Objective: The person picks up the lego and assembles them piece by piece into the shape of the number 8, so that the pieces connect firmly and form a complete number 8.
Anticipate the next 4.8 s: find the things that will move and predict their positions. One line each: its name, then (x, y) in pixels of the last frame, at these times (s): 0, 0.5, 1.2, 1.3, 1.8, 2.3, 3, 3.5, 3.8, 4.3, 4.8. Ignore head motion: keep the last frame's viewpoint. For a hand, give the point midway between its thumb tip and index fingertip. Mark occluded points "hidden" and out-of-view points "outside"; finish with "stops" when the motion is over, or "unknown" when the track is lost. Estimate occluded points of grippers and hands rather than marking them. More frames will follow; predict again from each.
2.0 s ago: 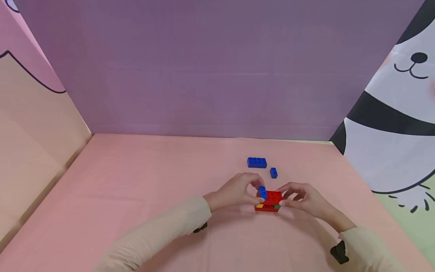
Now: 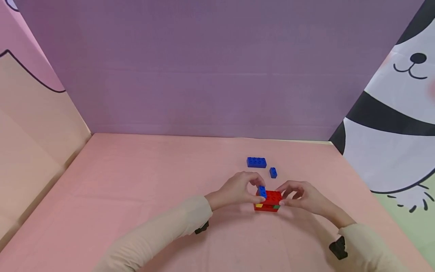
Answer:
right hand: (284, 194) (284, 195) (285, 180) (286, 179) (283, 173) (281, 170) (279, 172) (280, 172) (280, 173) (283, 175) (285, 176)

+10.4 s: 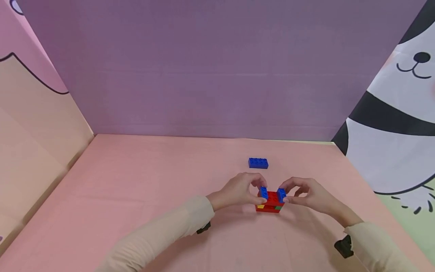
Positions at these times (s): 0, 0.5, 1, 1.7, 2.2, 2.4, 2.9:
left hand: (273, 193) (272, 192) (269, 191) (260, 169) (256, 164) stops

